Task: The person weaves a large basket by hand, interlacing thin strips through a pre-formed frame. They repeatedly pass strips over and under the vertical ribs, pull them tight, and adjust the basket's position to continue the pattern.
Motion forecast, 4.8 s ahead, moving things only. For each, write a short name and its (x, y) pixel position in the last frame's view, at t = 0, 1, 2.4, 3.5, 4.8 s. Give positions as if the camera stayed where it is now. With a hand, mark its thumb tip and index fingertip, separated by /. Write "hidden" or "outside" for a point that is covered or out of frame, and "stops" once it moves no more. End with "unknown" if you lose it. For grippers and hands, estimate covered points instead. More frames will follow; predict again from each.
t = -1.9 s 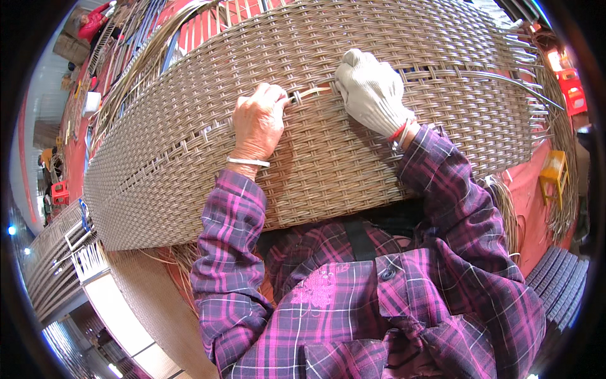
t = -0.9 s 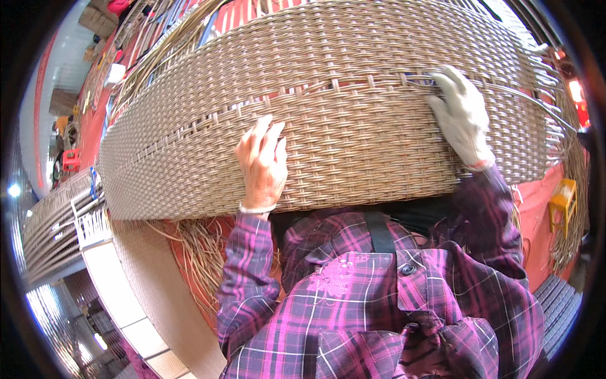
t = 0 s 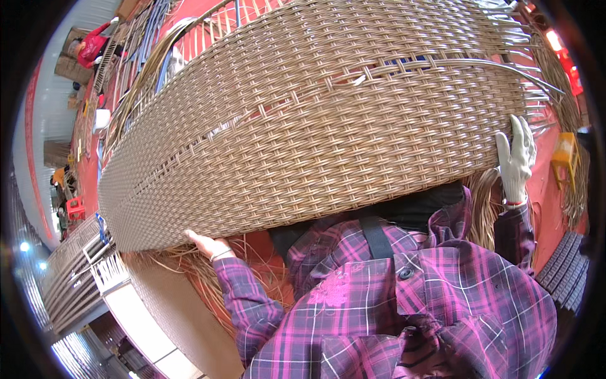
large brown woven wicker panel: (291, 116) (388, 67) (357, 86) stops
bunch of thin brown weaving strips: (447, 63) (515, 54) (552, 69) (480, 51) (475, 23)
left hand: (181, 231)/(190, 222) (453, 67)/(460, 61) (518, 57)/(517, 56) (479, 77)/(481, 66) (497, 57)/(503, 53)
right hand: (498, 130)/(515, 115) (548, 96)/(550, 90) unknown

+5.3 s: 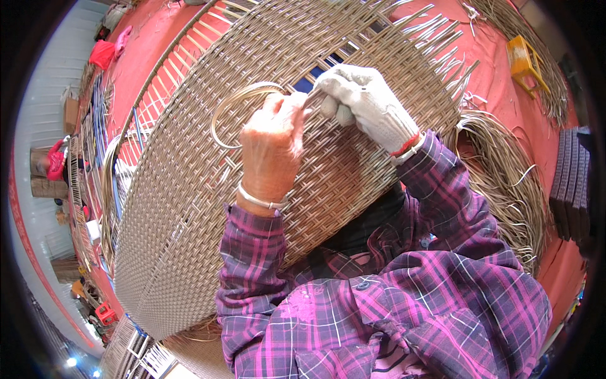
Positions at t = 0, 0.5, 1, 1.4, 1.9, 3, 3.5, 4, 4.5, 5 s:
bunch of thin brown weaving strips: (232, 97) (239, 91) (228, 104) (213, 120) (205, 117) (397, 65) outside hidden hidden hidden
left hand: (306, 115)/(302, 95) (308, 118)/(318, 89) (295, 126)/(303, 101) (293, 135)/(303, 116) (297, 133)/(308, 116) (535, 80)/(534, 69) unknown
right hand: (322, 79)/(315, 92) (321, 89)/(317, 97) (314, 90)/(309, 104) (308, 104)/(308, 120) (310, 98)/(308, 121) (315, 107)/(312, 114) (391, 43)/(391, 64) unknown

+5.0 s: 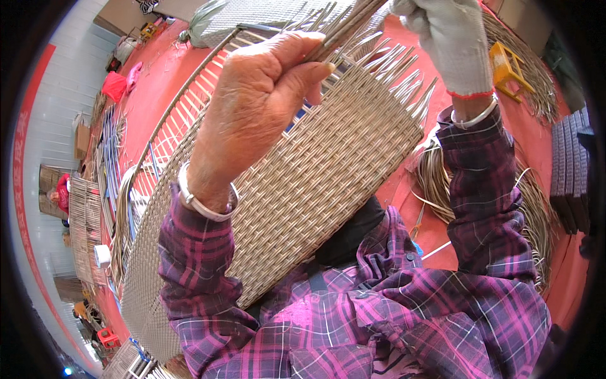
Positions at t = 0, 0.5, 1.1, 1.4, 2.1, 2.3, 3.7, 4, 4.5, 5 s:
bunch of thin brown weaving strips: (336, 40) (223, 132) (234, 121) (233, 128) (253, 124) (257, 117) (264, 118) (275, 114) stops
left hand: (322, 68)/(332, 46) (268, 139)/(272, 128) (278, 129)/(277, 127) (283, 127)/(281, 127) (300, 106)/(303, 96) (322, 91)/(323, 84) (315, 94)/(314, 88) (344, 65)/(343, 64) (331, 77)/(326, 80) (331, 76)/(326, 80)
right hand: outside (274, 122)/(285, 128) (287, 123)/(280, 109) (288, 122)/(283, 110) (323, 82)/(320, 74) (334, 75)/(330, 66) (342, 61)/(340, 54) (348, 44)/(345, 38) (346, 68)/(334, 59) (345, 73)/(318, 54)

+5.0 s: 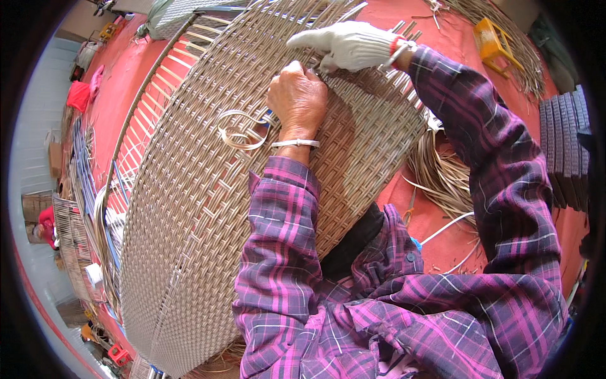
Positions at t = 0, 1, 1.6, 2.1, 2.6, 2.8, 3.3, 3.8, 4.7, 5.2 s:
bunch of thin brown weaving strips: (239, 128) (300, 84) (278, 102) (300, 85) (304, 81) (304, 84) (303, 80) (275, 131) (258, 133) (265, 141)
left hand: (309, 69)/(302, 74) (252, 170)/(252, 152) (242, 141)/(231, 125) (265, 137)/(261, 137) (261, 144)/(258, 141) (265, 136)/(259, 137) (253, 144)/(248, 140) (256, 151)/(255, 145) (237, 163)/(236, 156) (235, 170)/(234, 161)
right hand: (328, 64)/(289, 40) outside (310, 22)/(302, 23) (333, 5)/(324, 14) outside/(345, 9) outside/(345, 1) outside/(351, 16) (289, 122)/(283, 125) (264, 123)/(261, 113) (278, 125)/(271, 124)

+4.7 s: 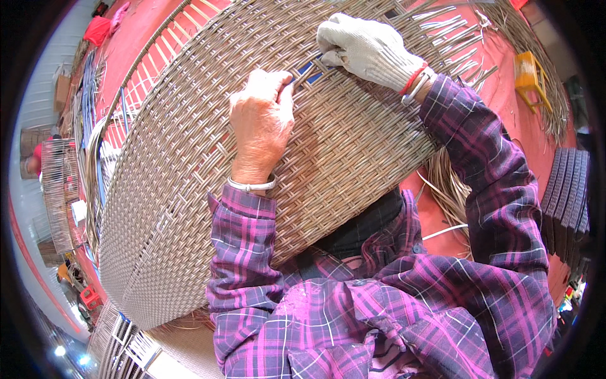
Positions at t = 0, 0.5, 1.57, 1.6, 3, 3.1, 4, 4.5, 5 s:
bunch of thin brown weaving strips: (319, 62) (322, 71) (316, 85) (317, 84) (381, 23) (377, 20) (368, 40) (363, 41) (366, 33)
left hand: (286, 87)/(288, 79) (283, 92)/(285, 82) (287, 102)/(277, 100) (287, 100)/(276, 99) (345, 49)/(347, 43) (346, 47)/(348, 41) (350, 47)/(342, 44) (353, 46)/(344, 41) (364, 34)/(357, 32)
right hand: (327, 55)/(325, 44) (341, 61)/(333, 58) (317, 83)/(312, 74) (315, 84)/(310, 74) (421, 11)/(405, 3) (412, 7)/(395, 2) (387, 29)/(376, 23) (388, 34)/(371, 24) (392, 41)/(377, 30)

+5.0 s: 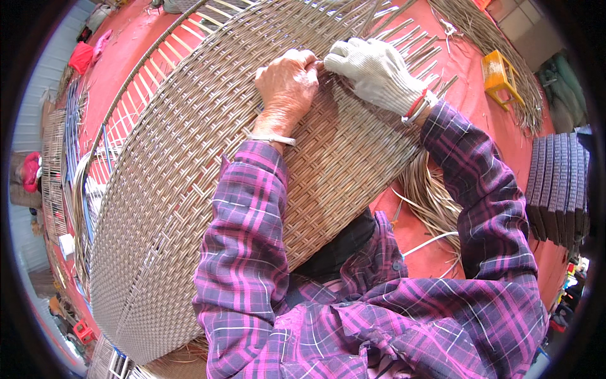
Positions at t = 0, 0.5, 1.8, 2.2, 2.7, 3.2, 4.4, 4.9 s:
large brown woven wicker panel: (227, 166) (227, 166) (193, 243) (176, 287) (187, 235) (198, 207) (151, 279) (152, 287)
bunch of thin brown weaving strips: (322, 64) (330, 56) (280, 124) hidden hidden hidden hidden hidden
left hand: (318, 67)/(312, 66) (322, 59)/(322, 54) (241, 219)/(232, 209) (202, 315)/(196, 322) (192, 307)/(194, 295) (193, 304)/(196, 294) (194, 315)/(195, 306) (195, 316)/(197, 306)
right hand: (344, 71)/(329, 62) (351, 71)/(339, 57) (312, 117)/(312, 96) (264, 207)/(248, 185) (278, 271)/(240, 254) (280, 263)/(247, 236) (279, 192)/(273, 179) (271, 206)/(261, 195)

